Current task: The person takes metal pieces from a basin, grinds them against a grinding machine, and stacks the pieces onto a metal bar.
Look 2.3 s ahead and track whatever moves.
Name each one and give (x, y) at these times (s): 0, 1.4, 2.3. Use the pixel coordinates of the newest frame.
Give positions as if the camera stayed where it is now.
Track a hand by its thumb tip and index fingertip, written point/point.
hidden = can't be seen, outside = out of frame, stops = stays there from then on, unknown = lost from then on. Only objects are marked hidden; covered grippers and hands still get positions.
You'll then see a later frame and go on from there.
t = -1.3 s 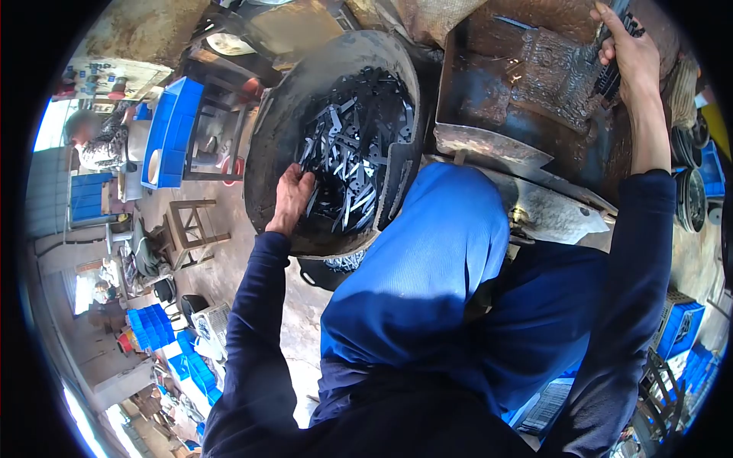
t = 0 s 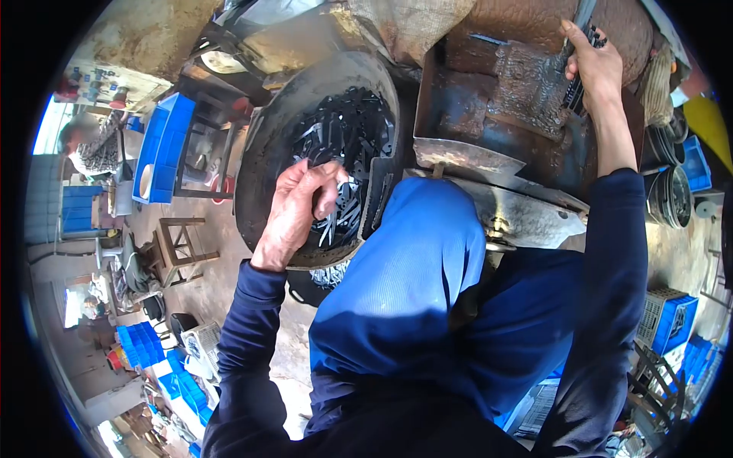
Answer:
stack of dark metal pieces: (582, 76) (625, 73) (700, 155)
small bunch of flat metal pieces: (323, 163) (562, 30) (610, 63)
left hand: (332, 166)/(342, 179) (555, 60)/(558, 71) (627, 94)/(634, 110)
right hand: (564, 23)/(565, 32) (600, 53)/(597, 56) (675, 132)/(675, 120)

